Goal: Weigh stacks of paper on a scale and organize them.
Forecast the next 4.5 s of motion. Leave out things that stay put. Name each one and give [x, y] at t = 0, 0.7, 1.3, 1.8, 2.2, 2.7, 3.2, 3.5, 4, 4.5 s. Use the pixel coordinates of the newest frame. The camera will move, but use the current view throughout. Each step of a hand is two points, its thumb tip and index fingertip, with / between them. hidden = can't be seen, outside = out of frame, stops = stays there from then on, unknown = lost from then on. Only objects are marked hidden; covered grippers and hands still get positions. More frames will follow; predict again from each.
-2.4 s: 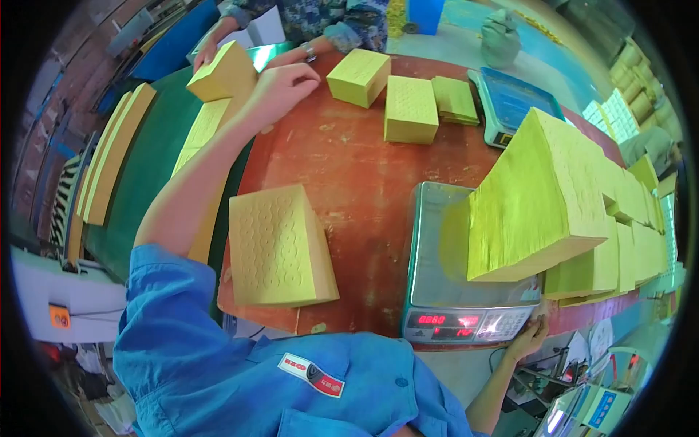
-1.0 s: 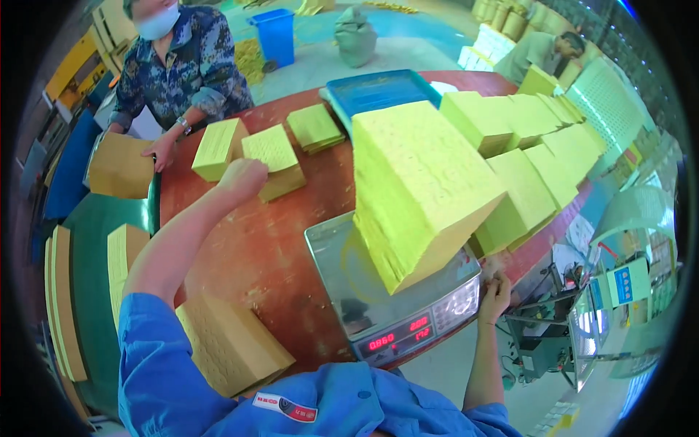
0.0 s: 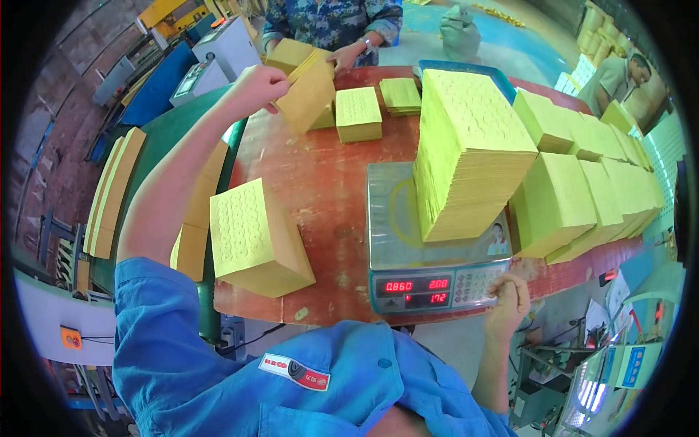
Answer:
thin bundle of embossed yellow paper: [312, 88] [312, 88] [311, 114] [274, 93] [372, 304] [399, 288] [420, 311] [479, 103] [461, 83] [462, 94]
small bundle of yellow paper: [306, 93] [359, 105] stops
left hand: [288, 86]/[287, 94] [334, 112]/[326, 103] [304, 133]/[301, 130] [242, 90]/[249, 92] [339, 353]/[344, 346] [359, 326]/[365, 309] [383, 327]/[395, 312] [387, 141]/[421, 141] [441, 76]/[437, 84] [447, 90]/[438, 103]
right hand: [509, 283]/[504, 279] [524, 306]/[523, 301] [524, 304]/[523, 299] [530, 302]/[525, 298] [409, 299]/[369, 291] [418, 313]/[400, 286] [460, 335]/[455, 313] [558, 100]/[541, 98] [501, 87]/[497, 93] [505, 96]/[501, 90]

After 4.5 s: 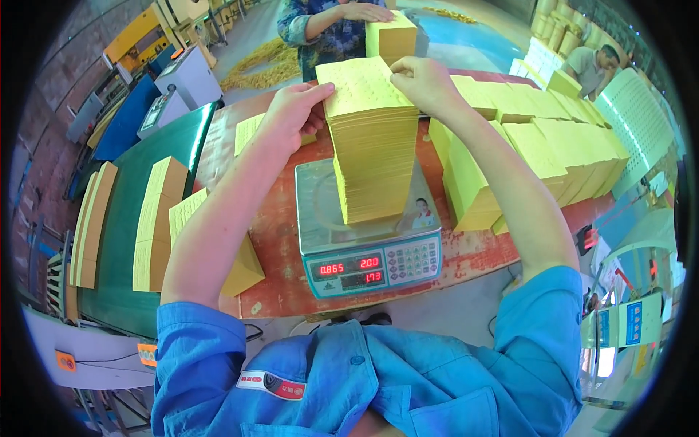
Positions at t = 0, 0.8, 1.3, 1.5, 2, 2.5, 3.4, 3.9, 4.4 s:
tall stack of yellow paper: [374, 147] [374, 147] [374, 147] [374, 147] [374, 147] [374, 147] [349, 188] [355, 188] [434, 273]
left hand: [332, 85]/[329, 97] [322, 83]/[317, 96] [170, 234]/[191, 234] [163, 255]/[183, 253] [182, 239]/[203, 239] [226, 158]/[246, 163] [368, 126]/[378, 111] [361, 114]/[366, 99] [405, 132]/[426, 127]
right hand: [393, 78]/[394, 74] [399, 82]/[395, 74] [468, 119]/[459, 112] [463, 128]/[454, 122] [462, 134]/[450, 127] [443, 120]/[432, 111] [392, 144]/[373, 151] [390, 241]/[371, 238] [469, 337]/[456, 324]

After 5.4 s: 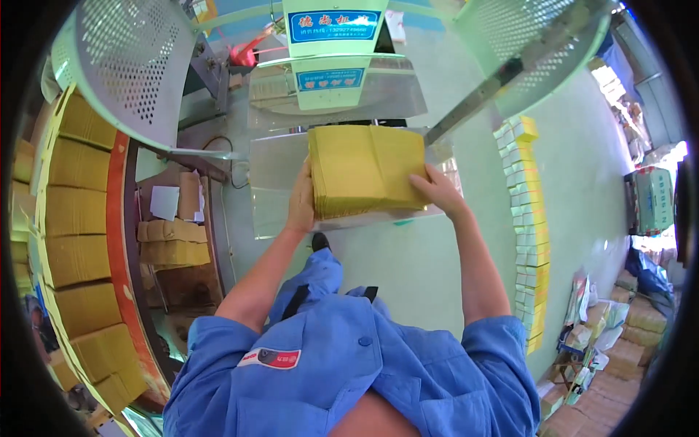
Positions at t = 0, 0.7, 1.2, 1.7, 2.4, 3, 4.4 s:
tall stack of yellow paper: [367, 170] [382, 102] [389, 121] [409, 91] [420, 94] [365, 131] outside
left hand: [307, 173]/[312, 155] [302, 150]/[308, 147] [294, 156]/[303, 156] [315, 145]/[319, 141] [340, 134]/[344, 138] [346, 134]/[333, 135] outside
right hand: [414, 176]/[417, 166] [458, 132]/[429, 125] [440, 136]/[425, 134] [440, 138]/[430, 126] [444, 152]/[434, 148] [427, 219]/[424, 227] outside

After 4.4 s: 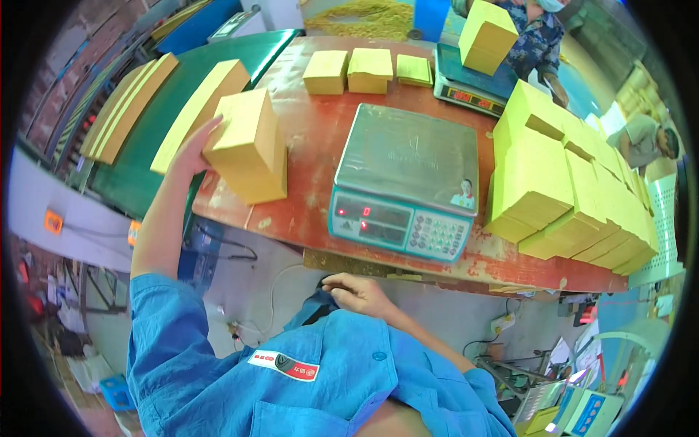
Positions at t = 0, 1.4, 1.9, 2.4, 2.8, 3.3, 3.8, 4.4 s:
medium stack of embossed yellow paper: [247, 144] [286, 169] [288, 202] [291, 214] [310, 244] [509, 288] [436, 132] [480, 74]
left hand: [221, 120]/[232, 124] [275, 120]/[283, 135] [245, 152]/[259, 160] [222, 175]/[239, 180] [218, 189]/[246, 191] [300, 211]/[323, 213] [363, 80]/[385, 92] [479, 40]/[485, 58]
right hand: [338, 291]/[329, 280] [310, 257]/[307, 252] [308, 253]/[295, 250] [294, 255]/[290, 246] [306, 266]/[309, 239] [428, 291]/[430, 257] [489, 185]/[489, 169] [508, 111]/[498, 110]

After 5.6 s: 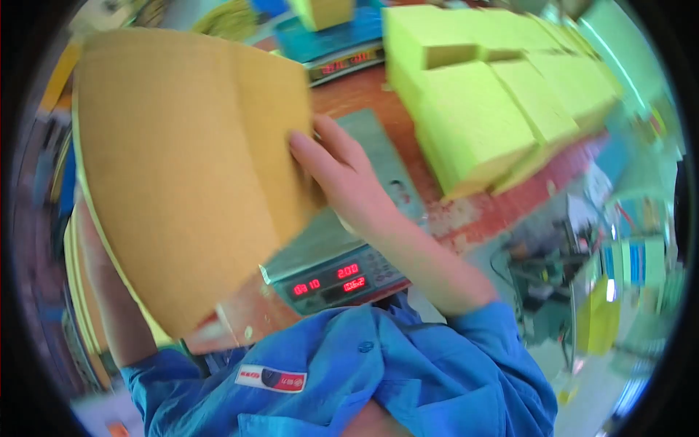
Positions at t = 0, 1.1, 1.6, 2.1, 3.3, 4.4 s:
medium stack of embossed yellow paper: [191, 169] [224, 316] [207, 294] [232, 281] [223, 292] [223, 292]
left hand: [153, 217]/[186, 197] [192, 323]/[209, 309] [181, 307]/[197, 294] [218, 315]/[191, 281] [569, 297]/[563, 295] [459, 326]/[455, 325]
right hand: [305, 136]/[296, 124] [280, 303]/[274, 287] [274, 315]/[277, 285] [311, 338]/[306, 319] [535, 366]/[532, 361] [535, 230]/[531, 229]

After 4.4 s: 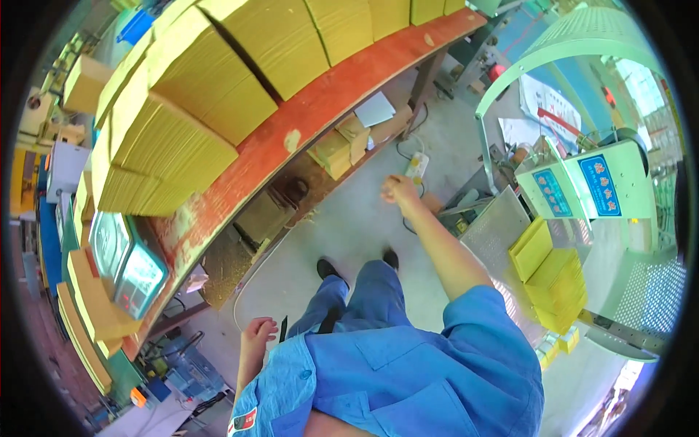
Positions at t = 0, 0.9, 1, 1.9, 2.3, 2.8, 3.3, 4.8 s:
bunch of white paper sheets: hidden hidden hidden [171, 220] [157, 192] [152, 221] [161, 192] [161, 192]
white paper sheet: hidden hidden hidden hidden hidden hidden [136, 257] [152, 232]
left hand: [263, 323]/[268, 321] [285, 268]/[286, 269] [295, 260]/[294, 259] [122, 273]/[126, 262] [115, 253]/[115, 242] [103, 274]/[104, 263] [122, 260]/[124, 253] [88, 298]/[88, 291]
right hand: [386, 181]/[383, 180] [402, 126]/[404, 124] [409, 131]/[411, 127] [130, 248]/[135, 245] [121, 221]/[127, 220] [111, 254]/[115, 252] [135, 227]/[141, 215] [160, 218]/[165, 221]

